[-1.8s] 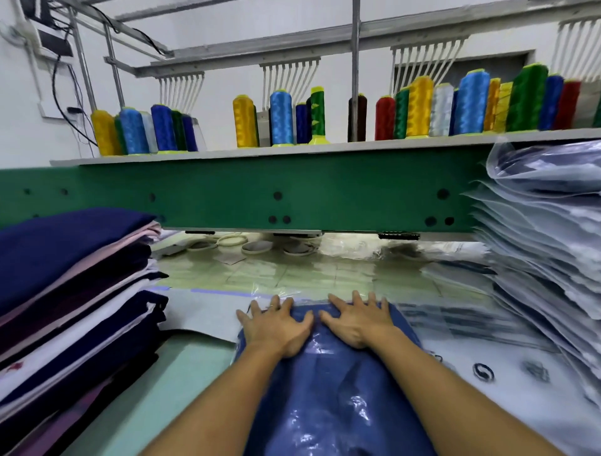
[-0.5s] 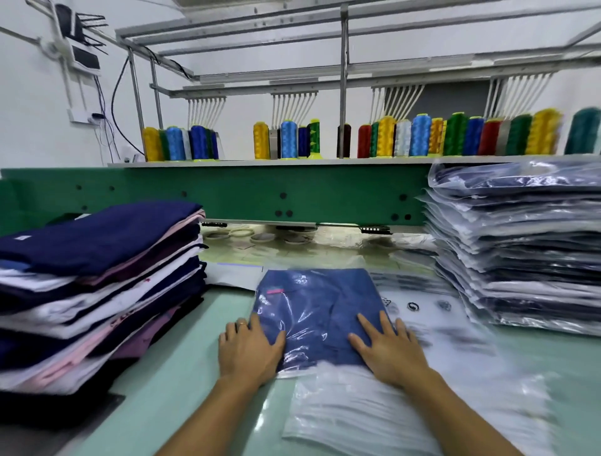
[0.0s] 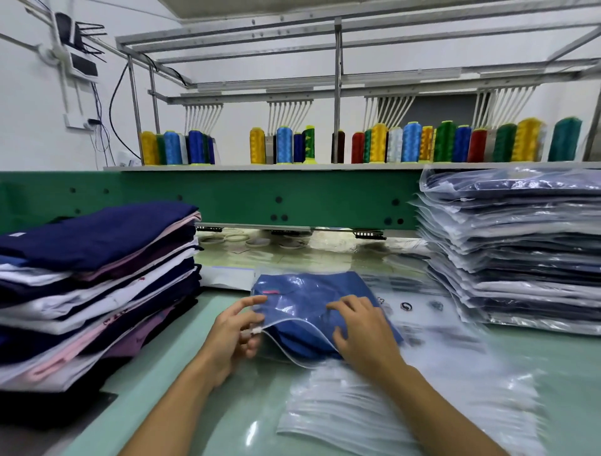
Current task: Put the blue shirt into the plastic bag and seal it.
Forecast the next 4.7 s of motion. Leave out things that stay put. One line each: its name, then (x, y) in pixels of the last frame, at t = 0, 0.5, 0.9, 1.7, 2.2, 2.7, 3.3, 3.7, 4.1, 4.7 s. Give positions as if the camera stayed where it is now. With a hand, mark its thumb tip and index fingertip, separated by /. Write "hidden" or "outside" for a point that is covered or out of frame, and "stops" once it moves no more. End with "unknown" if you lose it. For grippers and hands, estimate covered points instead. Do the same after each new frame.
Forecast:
blue shirt in clear plastic bag: (315, 312) (325, 307) (333, 303) (303, 302) (301, 301) (302, 303) (282, 300) (256, 299) (297, 247) (397, 222)
left hand: (264, 320)/(267, 304) (289, 319)/(289, 304) (285, 313)/(284, 302) (235, 301)/(226, 296) (222, 306)/(213, 307) (242, 298)/(250, 307) (272, 316)/(273, 329) (242, 303)/(249, 314) (295, 216)/(299, 221) (364, 166)/(386, 166)
right hand: (336, 327)/(325, 307) (311, 327)/(301, 318) (285, 317)/(291, 321) (343, 313)/(350, 320) (365, 313)/(372, 318) (359, 323)/(364, 331) (329, 326)/(327, 337) (293, 327)/(294, 339) (343, 261)/(347, 276) (460, 235)/(447, 252)

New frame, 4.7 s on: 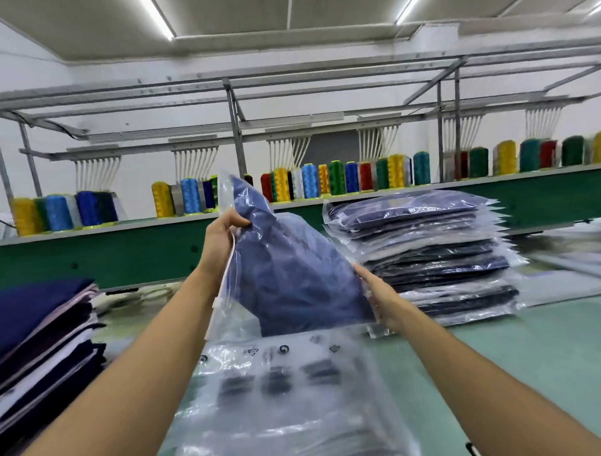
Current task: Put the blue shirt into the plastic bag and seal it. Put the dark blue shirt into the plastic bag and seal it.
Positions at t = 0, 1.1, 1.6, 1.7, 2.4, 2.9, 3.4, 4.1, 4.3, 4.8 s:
blue shirt in clear plastic bag: (286, 273) (490, 380) (497, 377) (497, 376) (495, 377) (415, 363) stops
clear plastic zip bag: hidden hidden hidden hidden hidden hidden (192, 381) (175, 386) (175, 384) (175, 378)
left hand: (249, 227)/(260, 232) (403, 362)/(386, 322) (414, 361)/(414, 344) (413, 361)/(408, 348) (489, 376)/(444, 343) (420, 335)/(401, 328) (242, 377)/(230, 364) (204, 384)/(193, 393) (196, 377)/(190, 388) (248, 387)/(247, 377)
right hand: (350, 267)/(345, 282) (581, 360)/(580, 329) (517, 351)/(525, 335) (517, 351)/(532, 335) (491, 349)/(501, 327) (449, 331)/(448, 323) (261, 368)/(262, 364) (242, 373)/(251, 361) (239, 373)/(244, 362) (247, 365)/(248, 353)

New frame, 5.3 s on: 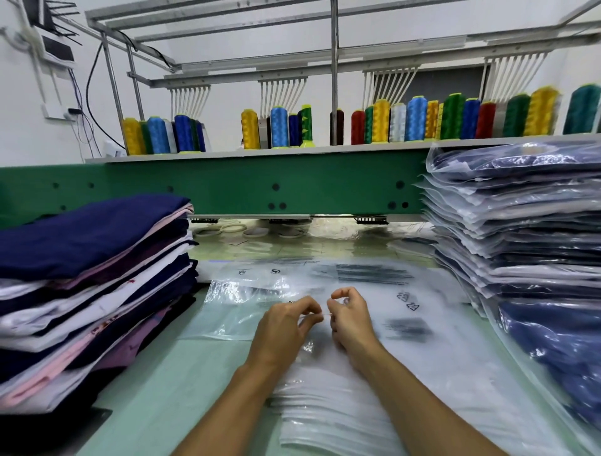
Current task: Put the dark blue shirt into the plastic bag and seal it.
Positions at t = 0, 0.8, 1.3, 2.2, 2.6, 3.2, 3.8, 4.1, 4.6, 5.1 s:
clear plastic zip bag: (268, 301) (305, 294) (306, 294) (300, 300) (301, 302) (303, 301) (304, 295) (306, 291) (302, 285) (297, 297)
left hand: (322, 315)/(318, 311) (228, 306)/(234, 307) (256, 313)/(251, 291) (283, 311)/(285, 319) (285, 315)/(294, 325) (292, 316)/(295, 316) (261, 308)/(278, 303) (249, 326)/(263, 287) (238, 316)/(246, 304) (297, 327)/(276, 327)
right hand: (333, 306)/(333, 300) (380, 292)/(385, 290) (386, 294)/(389, 291) (316, 302)/(329, 313) (317, 306)/(323, 314) (335, 314)/(326, 311) (350, 314)/(326, 300) (363, 322)/(341, 277) (360, 310)/(351, 291) (312, 330)/(317, 326)

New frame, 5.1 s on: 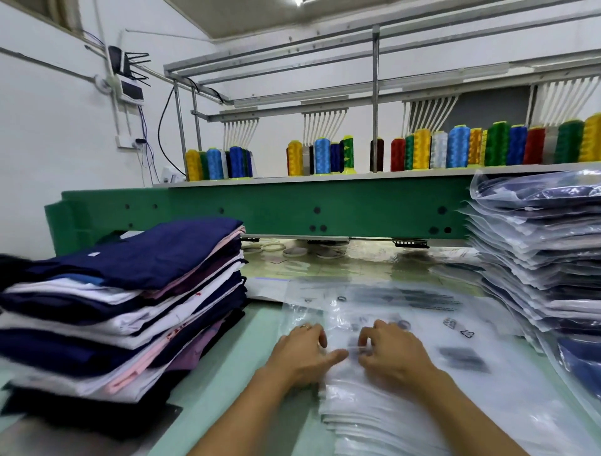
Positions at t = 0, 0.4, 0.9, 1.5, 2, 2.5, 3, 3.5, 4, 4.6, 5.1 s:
clear plastic zip bag: (343, 318) (316, 318) (316, 318) (316, 318) (316, 318) (316, 318) (316, 318) (316, 318) (316, 318) (338, 317) (307, 300)
dark blue shirt: (150, 252) (153, 251) (144, 229) (163, 242) (185, 238) (185, 257) (207, 260) (253, 268) (364, 294) (416, 318) (404, 320)
left hand: (342, 347)/(321, 346) (221, 275)/(220, 254) (131, 229)/(138, 231) (137, 211)/(136, 215) (155, 247)/(170, 230) (118, 249)/(82, 260) (199, 232)/(203, 231) (233, 220)/(227, 230) (324, 287)/(322, 283) (325, 322)/(320, 324) (304, 292)/(309, 295)
right hand: (356, 351)/(360, 348) (290, 301)/(287, 304) (209, 256)/(195, 255) (190, 243)/(179, 245) (185, 237)/(208, 225) (211, 249)/(234, 225) (216, 214)/(204, 229) (235, 242)/(239, 232) (355, 274)/(350, 257) (418, 290)/(376, 272) (417, 307)/(369, 276)

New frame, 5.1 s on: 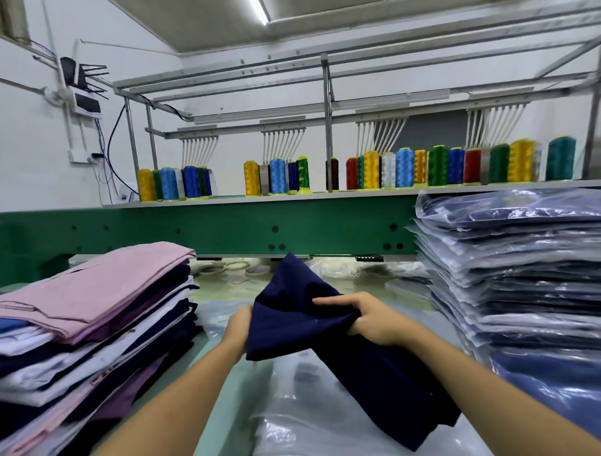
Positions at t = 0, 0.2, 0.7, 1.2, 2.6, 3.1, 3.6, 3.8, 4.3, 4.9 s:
clear plastic zip bag: (254, 329) (255, 318) (262, 305) (261, 319) (278, 316) (280, 332) (270, 340) (273, 340) (271, 348) (277, 369)
dark blue shirt: (352, 343) (359, 347) (356, 362) (353, 375) (293, 340) (289, 341) (277, 343) (278, 344) (277, 347) (282, 365)
left hand: (254, 319)/(260, 322) (255, 291)/(256, 304) (294, 299)/(285, 303) (291, 311)/(286, 324) (291, 323)/(288, 316) (288, 346)/(287, 346) (262, 394)/(252, 377) (246, 379)/(241, 375) (233, 400)/(223, 397) (192, 409)/(191, 418)
right hand: (360, 332)/(313, 303) (365, 336)/(322, 307) (355, 342)/(322, 323) (353, 382)/(346, 367) (308, 338)/(308, 322) (265, 368)/(265, 353) (329, 361)/(332, 352) (333, 380)/(332, 344) (345, 383)/(341, 377) (345, 416)/(362, 420)

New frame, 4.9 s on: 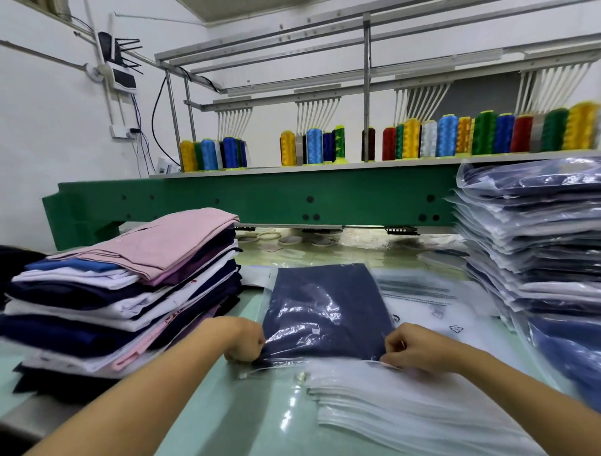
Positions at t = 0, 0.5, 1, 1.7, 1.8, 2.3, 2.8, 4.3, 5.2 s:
clear plastic zip bag: (324, 315) (326, 322) (328, 318) (328, 325) (326, 325) (325, 313) (323, 314) (313, 304) (315, 300)
dark blue shirt: (325, 315) (326, 320) (328, 318) (328, 325) (326, 324) (325, 313) (323, 314) (315, 305) (317, 301)
left hand: (247, 346)/(246, 354) (295, 286)/(291, 274) (317, 273)/(315, 268) (302, 282)/(281, 270) (310, 289)/(296, 274) (305, 325)/(291, 312) (282, 321)/(274, 320) (253, 299)/(244, 306) (234, 312)/(229, 313)
right hand: (383, 360)/(398, 364) (341, 280)/(344, 274) (317, 283)/(318, 268) (346, 277)/(349, 260) (332, 286)/(332, 268) (326, 336)/(331, 311) (363, 321)/(374, 306) (352, 311)/(355, 313) (376, 302)/(379, 306)

